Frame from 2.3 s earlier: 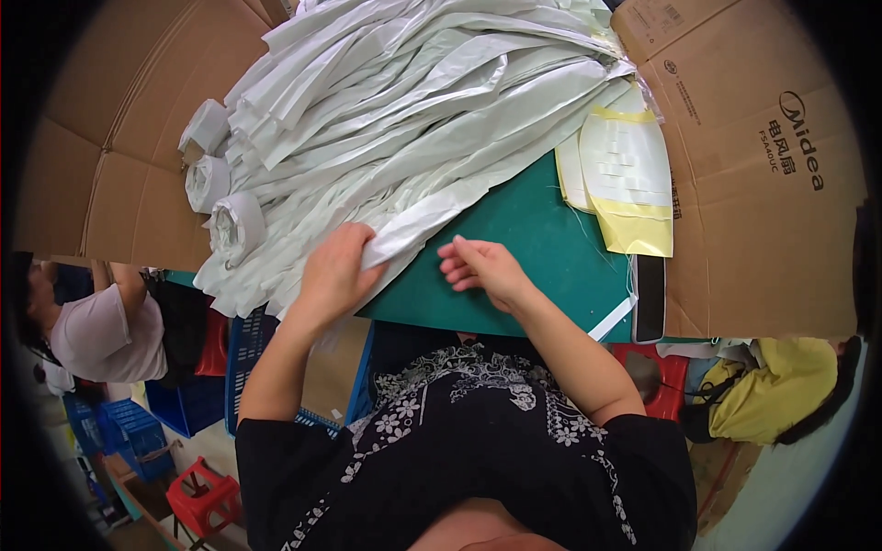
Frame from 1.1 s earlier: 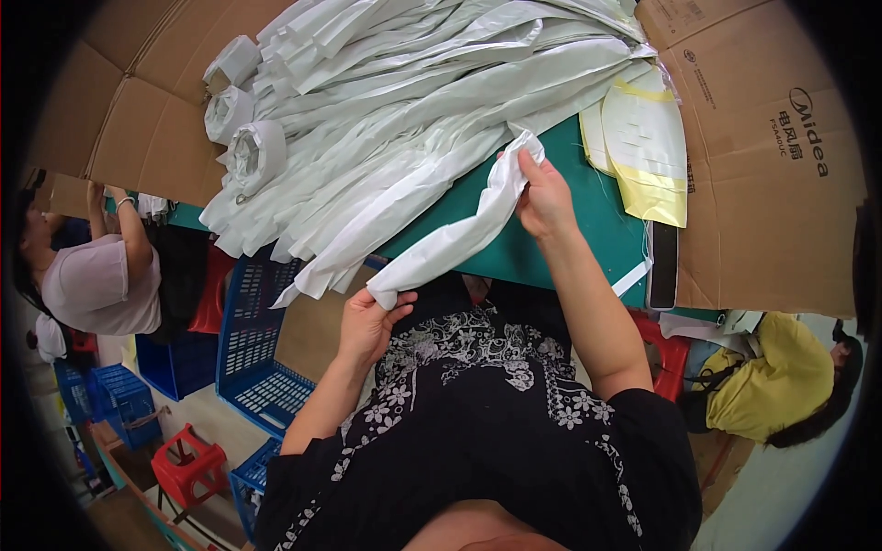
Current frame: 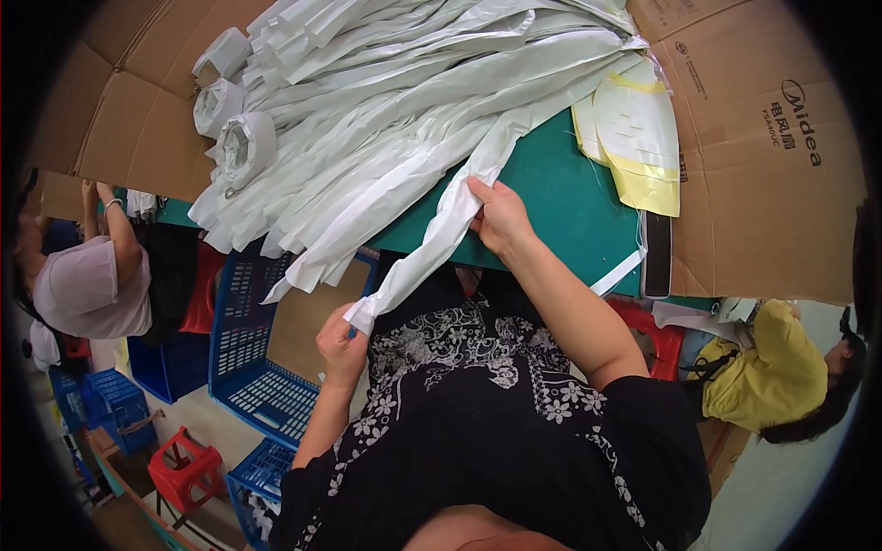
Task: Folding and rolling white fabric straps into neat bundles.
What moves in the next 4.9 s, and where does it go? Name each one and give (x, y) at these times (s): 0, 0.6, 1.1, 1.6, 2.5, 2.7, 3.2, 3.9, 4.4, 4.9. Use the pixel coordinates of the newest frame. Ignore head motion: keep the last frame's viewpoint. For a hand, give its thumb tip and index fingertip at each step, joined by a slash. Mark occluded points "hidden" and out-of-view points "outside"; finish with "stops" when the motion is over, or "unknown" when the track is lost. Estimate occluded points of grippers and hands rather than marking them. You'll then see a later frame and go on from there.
white wrapped strap: (471, 186) (464, 187) (460, 191) (471, 187) (481, 190) (485, 183) (475, 195) (458, 205) stops
left hand: (364, 317)/(363, 305) (347, 342)/(349, 336) (344, 349)/(342, 343) (329, 352)/(329, 348) (426, 266)/(439, 237) (420, 292)/(433, 255) (415, 303)/(426, 298) (406, 314)/(429, 303) (413, 317)/(441, 310) (418, 316)/(443, 310)
right hand: (467, 180)/(460, 179) (438, 200)/(436, 197) (436, 217)/(438, 212) (438, 239)/(438, 227) (445, 219)/(440, 224) (460, 212)/(454, 216) (451, 220)/(444, 212) (438, 240)/(437, 239) (433, 261)/(429, 246) (438, 255)/(431, 254)

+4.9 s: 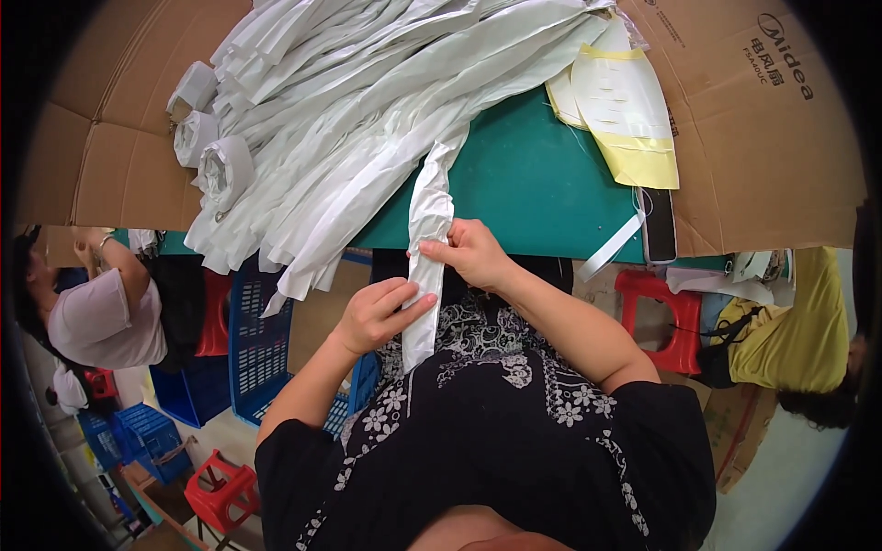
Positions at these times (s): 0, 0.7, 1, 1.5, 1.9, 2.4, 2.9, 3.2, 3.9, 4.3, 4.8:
white wrapped strap: (431, 200) (438, 185) (445, 181) (472, 157) (474, 155) (447, 176) (471, 174) (459, 150) (588, 91) (568, 110) (519, 144)
left hand: (410, 311)/(432, 301) (410, 298)/(427, 283) (419, 297)/(436, 283) (457, 293)/(434, 256) (445, 285)/(455, 260) (441, 278)/(434, 273) (418, 283)/(408, 305) (235, 346)/(249, 349) (486, 182)/(494, 185) (467, 204)/(471, 195) (376, 283)/(374, 276)
right hand: (420, 246)/(414, 247) (427, 207)/(425, 199) (431, 204)/(429, 190) (484, 173)/(466, 166) (488, 170)/(459, 167) (441, 198)/(429, 194) (466, 188)/(447, 186) (547, 66)/(536, 56) (634, 12)/(635, 11) (509, 207)/(474, 234) (452, 219)/(444, 214)

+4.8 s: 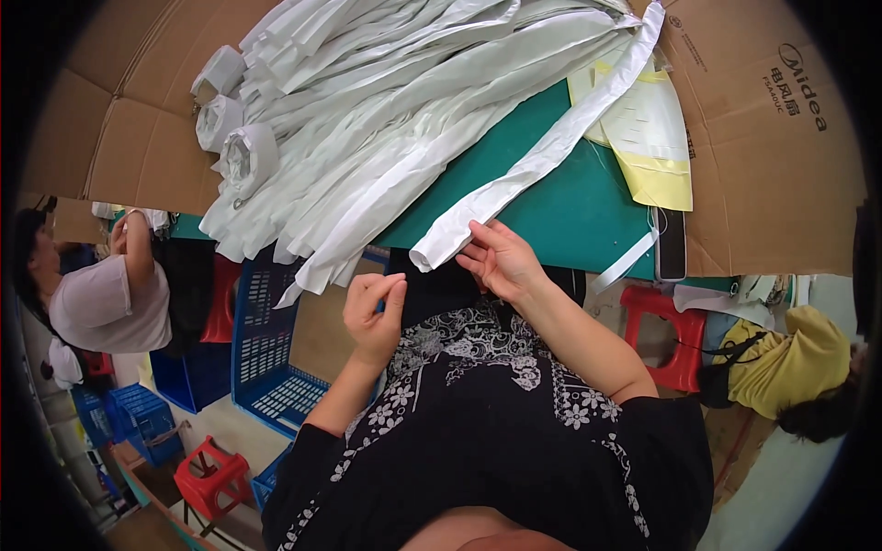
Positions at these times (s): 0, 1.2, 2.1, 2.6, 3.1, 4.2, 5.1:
white wrapped strap: (544, 154) (523, 179) (534, 192) (556, 218) (533, 246) (575, 257) (567, 237)
left hand: (397, 280)/(396, 273) (441, 331)/(439, 333) (505, 264)/(502, 262) (534, 255)/(526, 258) (541, 232)/(538, 233) (543, 298)/(558, 286) (536, 257)/(563, 224)
right hand: (474, 223)/(466, 217) (538, 188)/(506, 182) (518, 233)/(510, 208) (542, 251)/(530, 219) (526, 276)/(524, 258) (592, 255)/(565, 226) (572, 224)/(551, 217)

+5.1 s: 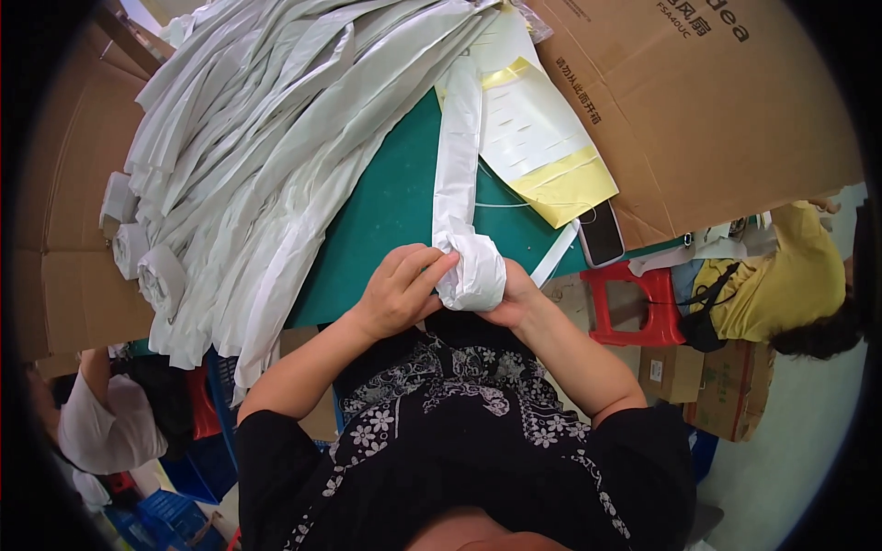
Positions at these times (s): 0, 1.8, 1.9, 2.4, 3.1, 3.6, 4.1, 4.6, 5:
white wrapped strap: (469, 264) (436, 273) (438, 278) (455, 237) (632, 189) (591, 154) (565, 161) (560, 164) (538, 159)
yellow sticker backing sheet: (537, 143) (537, 143) (537, 143) (537, 143) (530, 161) (491, 160) (490, 163) (495, 168) (505, 163)
white adhesive strip: hidden hidden hidden hidden (540, 145) (540, 145) (540, 145) (537, 155) (272, 181)
left hand: (441, 296)/(452, 259) (417, 293)/(435, 284) (410, 281)/(438, 277) (461, 282)/(448, 250) (485, 194)/(504, 176) (476, 205)/(465, 188) (502, 182)/(489, 172) (486, 170)/(478, 170) (250, 123)/(255, 107)
right hand: (473, 246)/(448, 247) (438, 264)/(419, 249) (443, 264)/(424, 253) (466, 261)/(453, 251) (658, 214)/(637, 190) (623, 184)/(592, 155) (589, 181)/(572, 161) (577, 185)/(561, 166) (543, 183)/(534, 164)

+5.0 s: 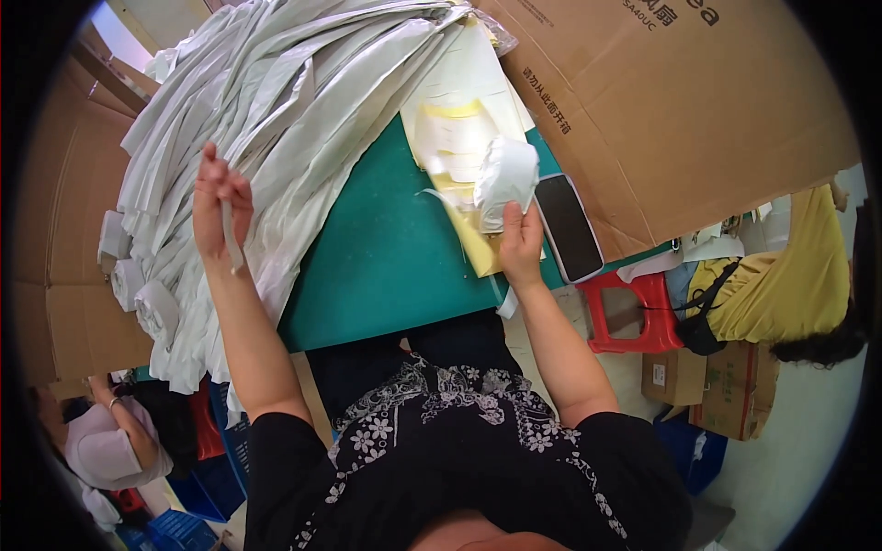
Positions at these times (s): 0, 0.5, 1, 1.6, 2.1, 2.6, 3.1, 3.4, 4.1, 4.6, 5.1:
white wrapped strap: (506, 179) (427, 230) (410, 243) (377, 250) (349, 287) (349, 268) (363, 260) (391, 300) (412, 326) (400, 338) (93, 266)
white adhesive strip: (230, 234) (373, 281) (333, 301) (252, 289) (263, 316) (261, 311) (246, 306) (304, 340) (332, 334) hidden hidden
left hand: (220, 170)/(223, 155) (422, 265)/(407, 282) (400, 289)/(391, 292) (381, 298)/(385, 280) (366, 341)/(364, 278) (358, 321)/(358, 285) (349, 274)/(344, 263) (366, 312)/(369, 308) (382, 359)/(383, 334) (370, 347)/(375, 329) (88, 282)/(80, 283)
right hand: (512, 204)/(504, 184) (436, 263)/(443, 240) (419, 274)/(419, 256) (390, 301)/(384, 271) (368, 337)/(368, 279) (369, 313)/(370, 277) (378, 298)/(378, 262) (390, 303)/(389, 288) (399, 312)/(399, 317) (383, 315)/(382, 327) (427, 259)/(415, 253)

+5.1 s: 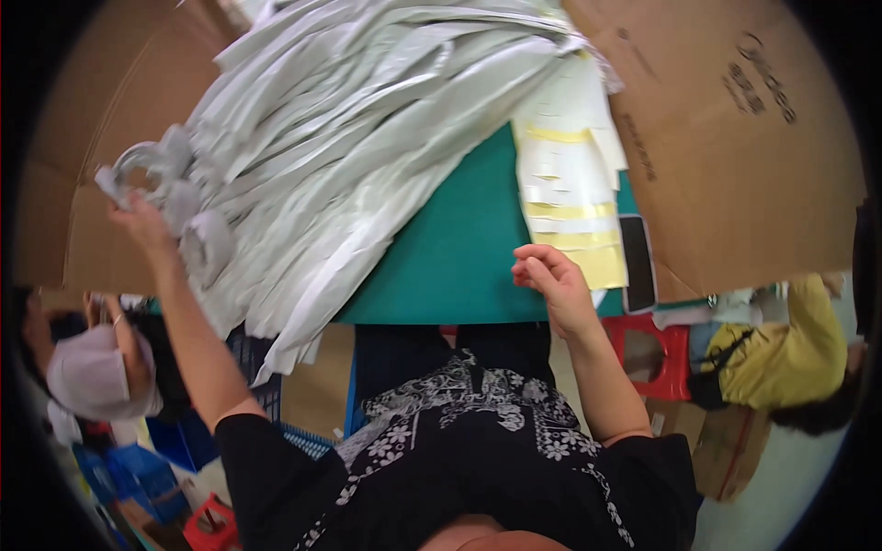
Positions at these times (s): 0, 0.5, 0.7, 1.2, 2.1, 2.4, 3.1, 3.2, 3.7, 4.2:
white wrapped strap: (141, 175) (164, 161) stops
white wrapped strap: hidden hidden (415, 187) (447, 215) (456, 236) (472, 245) (456, 297) (414, 308) (380, 291) (536, 71)
left hand: (131, 190)/(119, 189) (286, 176)/(278, 168) (375, 261)/(349, 244) (403, 313)/(420, 296) (429, 302)/(442, 317) (448, 294)/(461, 305) (419, 409)/(425, 400) (398, 420)/(392, 417) (217, 523)/(216, 512) (476, 202)/(482, 183)
right hand: (529, 262)/(516, 254) (545, 231)/(547, 218) (455, 250)/(458, 249) (437, 231)/(434, 235) (451, 252)/(445, 240) (482, 293)/(467, 281) (463, 275)/(425, 279) (454, 273)/(393, 282) (556, 77)/(533, 83) outside

